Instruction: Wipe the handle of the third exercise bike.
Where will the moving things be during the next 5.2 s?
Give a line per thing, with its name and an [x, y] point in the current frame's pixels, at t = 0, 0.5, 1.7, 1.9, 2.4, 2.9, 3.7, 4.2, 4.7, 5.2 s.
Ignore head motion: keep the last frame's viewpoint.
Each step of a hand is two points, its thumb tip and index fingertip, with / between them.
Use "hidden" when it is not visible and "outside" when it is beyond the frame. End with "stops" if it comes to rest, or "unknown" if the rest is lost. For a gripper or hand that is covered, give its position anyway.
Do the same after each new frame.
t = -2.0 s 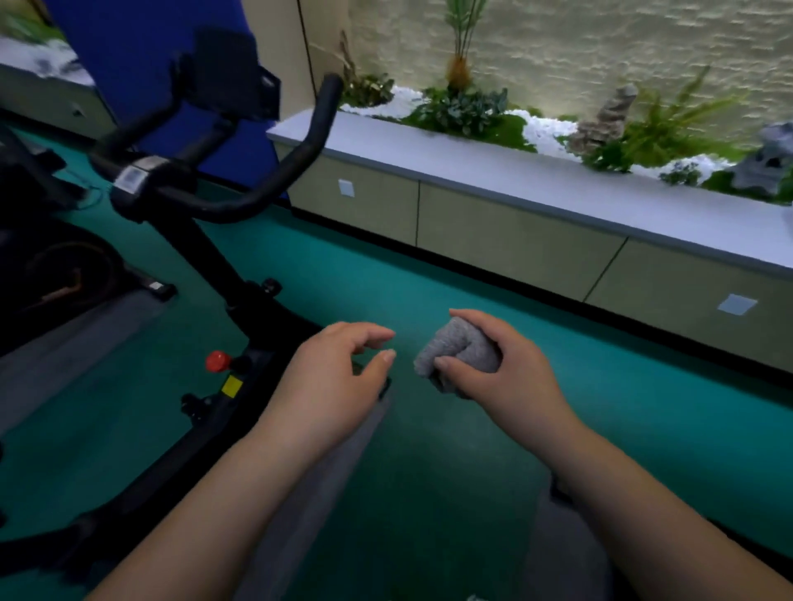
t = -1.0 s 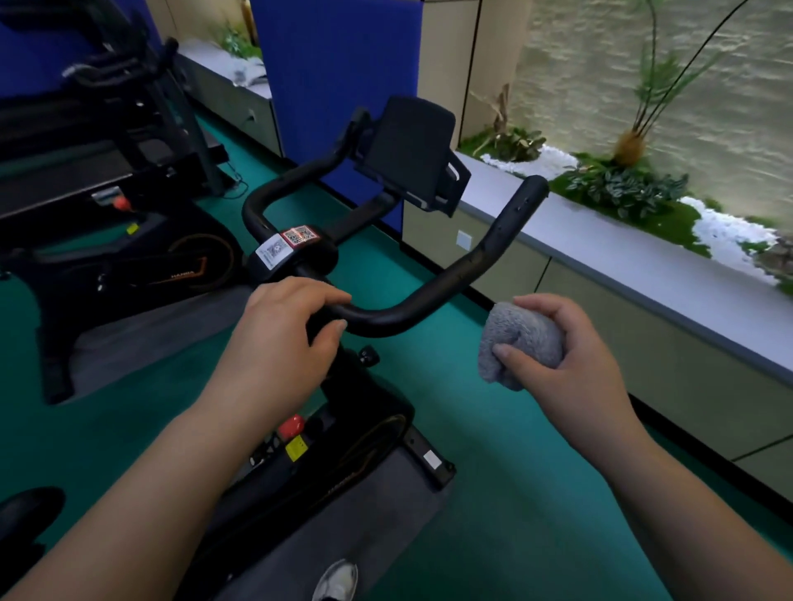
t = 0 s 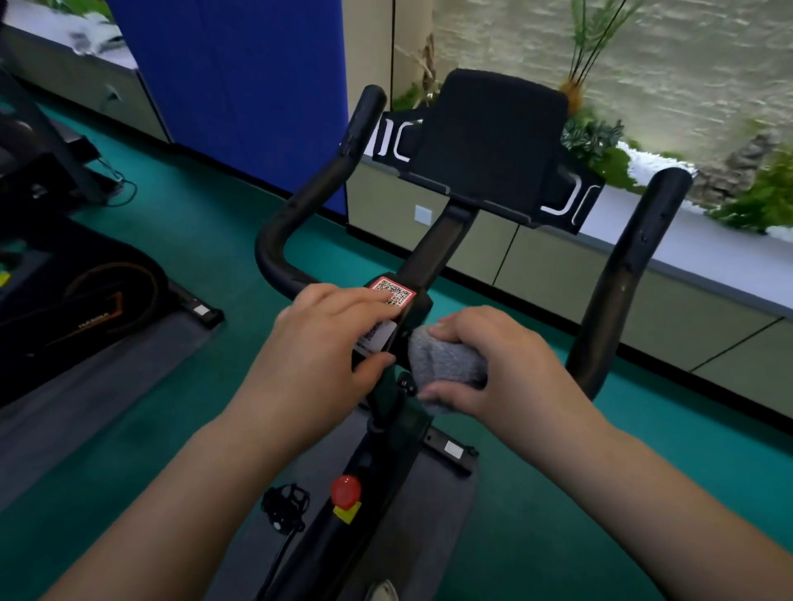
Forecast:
gray cleaning cloth: [444, 364] [453, 375] [495, 400] [502, 406] [553, 404] [627, 369] [637, 322] [629, 321] [639, 285] [649, 251]
left hand: [387, 359]/[396, 302] [386, 356]/[395, 304] [397, 367]/[409, 320] [421, 372]/[429, 336] [476, 379]/[475, 358] [527, 418]/[515, 380] [598, 400]/[585, 348] [610, 373]/[596, 302] [615, 329]/[608, 277] [634, 297]/[623, 248]
right hand: [418, 395]/[432, 339] [423, 394]/[448, 367] [473, 429]/[489, 397] [479, 422]/[496, 395] [534, 420]/[530, 394] [606, 391]/[603, 355] [618, 329]/[615, 296] [622, 328]/[616, 305] [635, 293]/[624, 279] [646, 256]/[633, 246]

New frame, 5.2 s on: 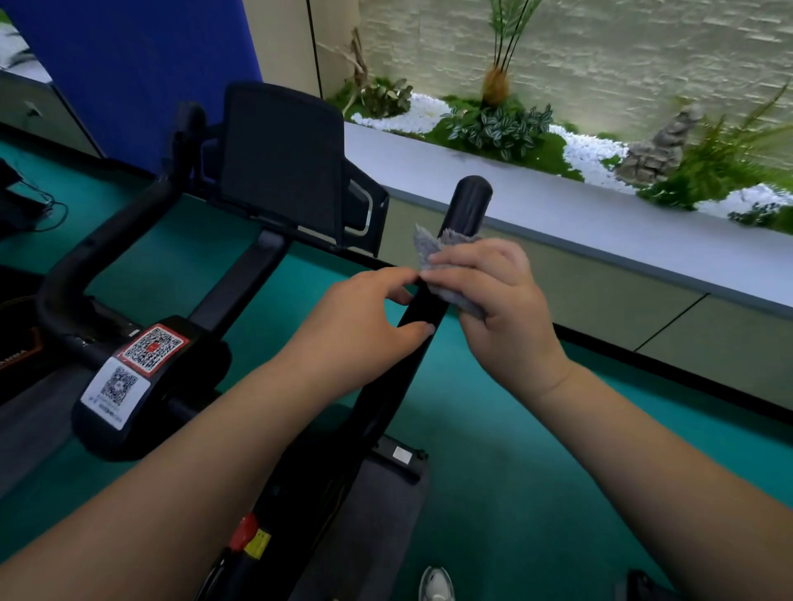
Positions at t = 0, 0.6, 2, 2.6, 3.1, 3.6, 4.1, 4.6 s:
gray cleaning cloth: [446, 270] [441, 267] [501, 220] [493, 224] [487, 261] [486, 249] [465, 301] [469, 286]
left hand: [432, 322]/[428, 266] [427, 336]/[423, 287] [450, 303]/[442, 245] [455, 301]/[445, 245] [458, 295]/[448, 244] [453, 290]/[451, 245] [455, 296]/[449, 245] [441, 339]/[446, 270]
right hand: [444, 275]/[430, 266] [440, 262]/[425, 253] [493, 208]/[496, 183] [467, 210]/[484, 176] [510, 209]/[495, 197] [466, 224]/[457, 221] [430, 290]/[432, 267] [434, 274]/[446, 256]

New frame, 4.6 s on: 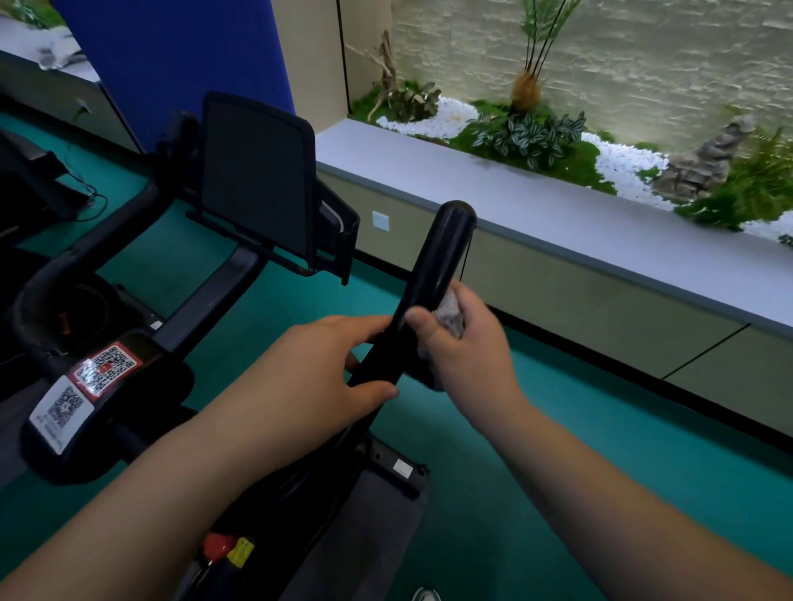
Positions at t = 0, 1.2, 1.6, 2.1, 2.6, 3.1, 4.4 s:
gray cleaning cloth: [442, 325] [403, 400] [327, 508] [277, 533] [201, 561] [241, 588] [231, 549]
left hand: [404, 384]/[416, 306] [287, 481]/[329, 421] [220, 511]/[272, 457] [164, 493]/[208, 441] [138, 500]/[177, 447] [115, 455]/[149, 424] [112, 454]/[140, 435]
right hand: [406, 308]/[419, 291] [387, 359]/[431, 330] [333, 453]/[384, 415] [261, 485]/[339, 452] [205, 512]/[237, 497] [212, 576]/[267, 534] [237, 548]/[236, 534]

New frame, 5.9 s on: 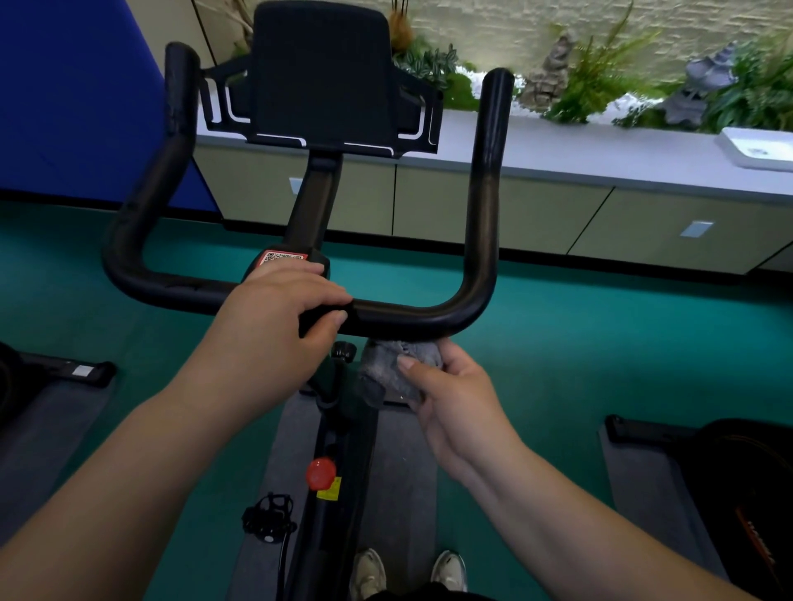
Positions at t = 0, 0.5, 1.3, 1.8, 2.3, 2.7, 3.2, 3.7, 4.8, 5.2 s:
gray cleaning cloth: [394, 368] [410, 364] [509, 272] [415, 228] [474, 244] [471, 270] [402, 294] [434, 297] [495, 167] [509, 90]
left hand: [335, 313]/[349, 294] [335, 315]/[350, 296] [424, 277]/[426, 234] [422, 240]/[405, 195] [487, 247]/[488, 220] [500, 278]/[476, 284] [415, 298]/[395, 302] [454, 306]/[449, 291] [493, 155]/[489, 129] [500, 87]/[484, 52]
right hand: [395, 361]/[395, 329] [406, 357]/[410, 326] [498, 297]/[521, 238] [498, 255]/[502, 222] [490, 256]/[502, 218] [488, 253]/[503, 208] [488, 253]/[507, 204] [489, 254]/[503, 208] [522, 103]/[531, 61] [506, 105]/[500, 68]

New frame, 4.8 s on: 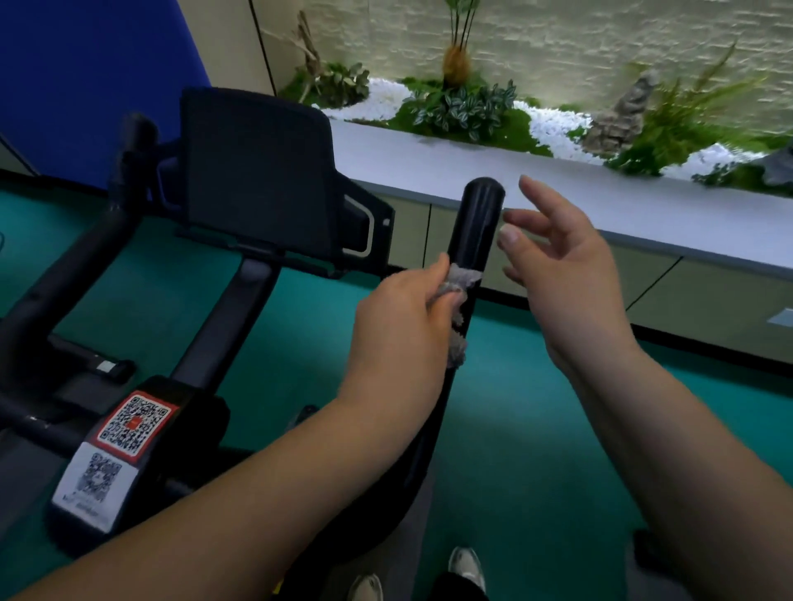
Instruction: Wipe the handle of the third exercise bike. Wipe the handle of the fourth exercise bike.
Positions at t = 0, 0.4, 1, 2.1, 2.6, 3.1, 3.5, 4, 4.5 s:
gray cleaning cloth: [456, 304] [487, 206] [504, 178] [440, 361] [568, 412] [595, 311] [564, 260] [495, 179] [411, 140]
left hand: [452, 291]/[456, 253] [473, 203]/[458, 156] [484, 168]/[482, 129] [426, 368]/[440, 325] [548, 401]/[584, 356] [603, 338]/[591, 269] [571, 280]/[538, 243] [470, 212]/[448, 195] [400, 192]/[379, 191]
right hand: [505, 224]/[522, 171] [488, 219]/[484, 172] [499, 223]/[488, 175] [494, 261]/[507, 197] [551, 348]/[516, 328] [594, 315]/[570, 296] [570, 255]/[556, 252] [495, 172]/[495, 168] [417, 152]/[402, 134]

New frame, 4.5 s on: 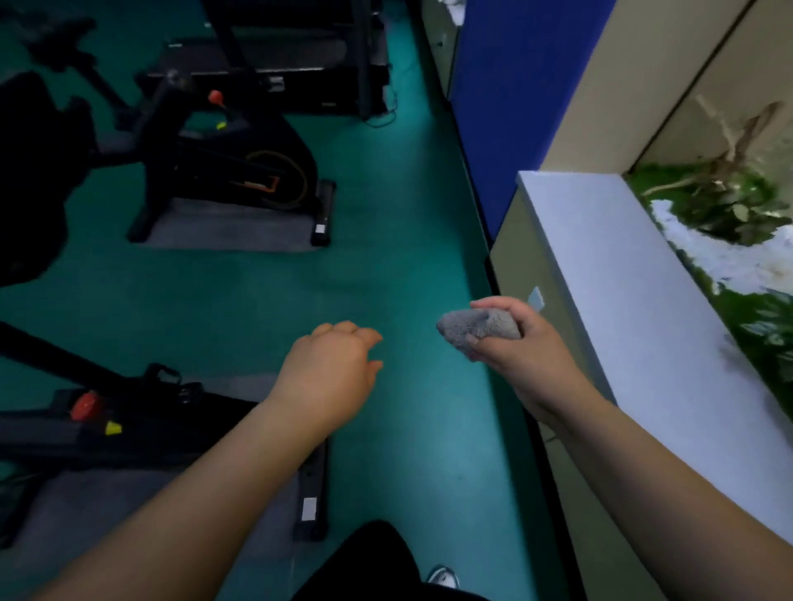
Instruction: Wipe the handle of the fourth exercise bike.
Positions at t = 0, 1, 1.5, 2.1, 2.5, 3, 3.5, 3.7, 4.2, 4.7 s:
gray cleaning cloth: [476, 327] [288, 145] [221, 78] [176, 54] [153, 63] [156, 69] [143, 93] [122, 117] [108, 121] [69, 131]
left hand: [379, 355]/[378, 328] [263, 196]/[249, 186] [228, 131]/[205, 136] [202, 84]/[174, 92] [210, 64]/[177, 64] [187, 61]/[167, 71] [176, 35]/[167, 76] [165, 45]/[167, 83] [160, 79]/[140, 83] [147, 105]/[139, 115]
right hand: [468, 348]/[470, 310] [283, 158]/[277, 136] [228, 88]/[204, 70] [192, 68]/[154, 53] [175, 76]/[125, 60] [176, 78]/[148, 71] [160, 101]/[134, 97] [138, 124]/[120, 125] [122, 121]/[112, 127] [84, 134]/[66, 135]

